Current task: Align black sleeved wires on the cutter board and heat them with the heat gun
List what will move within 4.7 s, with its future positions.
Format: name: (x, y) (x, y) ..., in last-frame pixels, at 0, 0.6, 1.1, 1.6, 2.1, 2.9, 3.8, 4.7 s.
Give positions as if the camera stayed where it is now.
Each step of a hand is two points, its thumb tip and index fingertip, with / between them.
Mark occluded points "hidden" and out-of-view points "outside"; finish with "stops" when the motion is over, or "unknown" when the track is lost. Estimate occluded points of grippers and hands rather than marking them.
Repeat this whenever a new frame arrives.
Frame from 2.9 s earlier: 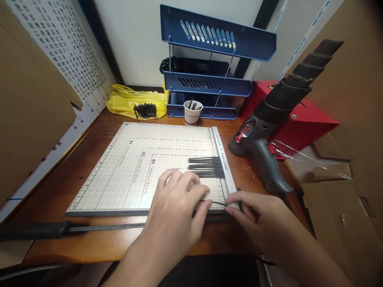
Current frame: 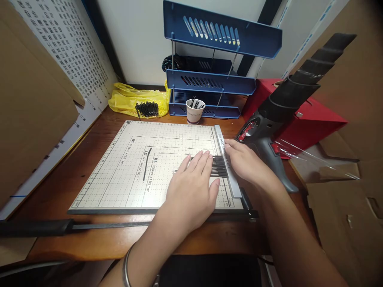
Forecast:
left hand: (219, 178)/(212, 155) (218, 179)/(213, 156) (218, 178)/(213, 156) (218, 178)/(213, 156) (219, 178)/(213, 155) (219, 178)/(213, 156) (220, 179)/(214, 156) (224, 210)/(215, 178)
right hand: (223, 144)/(217, 145) (218, 159)/(225, 145) (222, 161)/(223, 150) (222, 159)/(224, 148) (223, 170)/(224, 153) (221, 160)/(223, 148) (228, 170)/(228, 153) (226, 172)/(221, 157)

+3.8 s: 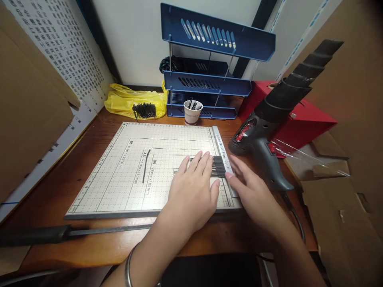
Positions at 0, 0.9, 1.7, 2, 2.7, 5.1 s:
left hand: (220, 179)/(213, 156) (225, 210)/(214, 179) (201, 185)/(190, 156) (201, 186)/(189, 158) (288, 122)/(258, 115) unknown
right hand: (227, 170)/(226, 153) (225, 172)/(220, 157) (263, 160)/(275, 142) (265, 161)/(271, 143) (277, 157)/(272, 154) unknown

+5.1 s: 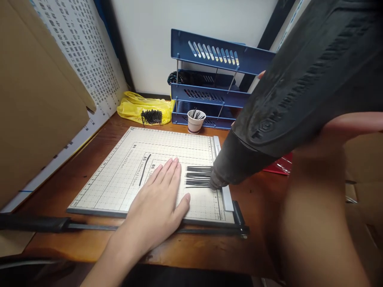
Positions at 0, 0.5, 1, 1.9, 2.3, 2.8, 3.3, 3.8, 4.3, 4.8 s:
dark gray heat gun: hidden hidden (282, 72) (283, 78) (287, 78) (286, 79) (297, 75) (296, 74) (295, 72) (305, 72)

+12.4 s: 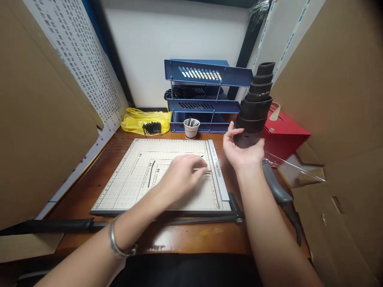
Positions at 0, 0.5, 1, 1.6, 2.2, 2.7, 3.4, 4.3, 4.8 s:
bunch of black sleeved wires: (203, 166) (194, 165) (195, 164) (201, 168) (190, 171) (198, 163) (191, 166) (192, 160) (192, 157)
left hand: (207, 170)/(208, 173) (191, 162)/(191, 164) (200, 172)/(194, 163) (193, 172)/(193, 174) (191, 175)/(184, 180) (189, 175)/(191, 181) (191, 164)/(186, 174) (177, 174)/(181, 178) (181, 161)/(183, 155)
right hand: (264, 138)/(242, 123) (259, 144)/(242, 129) (257, 145)/(241, 134) (208, 158)/(211, 161) (206, 167)/(206, 166) (208, 164)/(208, 166) (195, 169)/(205, 179) unknown

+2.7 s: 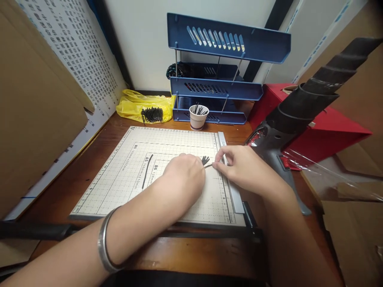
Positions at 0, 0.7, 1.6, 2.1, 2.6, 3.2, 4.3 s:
bunch of black sleeved wires: (205, 162) (196, 166) (197, 159) (198, 155) (192, 180) (198, 181) (198, 182)
left hand: (193, 176)/(194, 183) (196, 163)/(188, 174) (178, 176)/(183, 180) (184, 160)/(186, 151) (181, 181)/(186, 173) (201, 202)/(188, 189) (192, 201)/(194, 176)
right hand: (217, 164)/(217, 166) (201, 170)/(213, 184) unknown

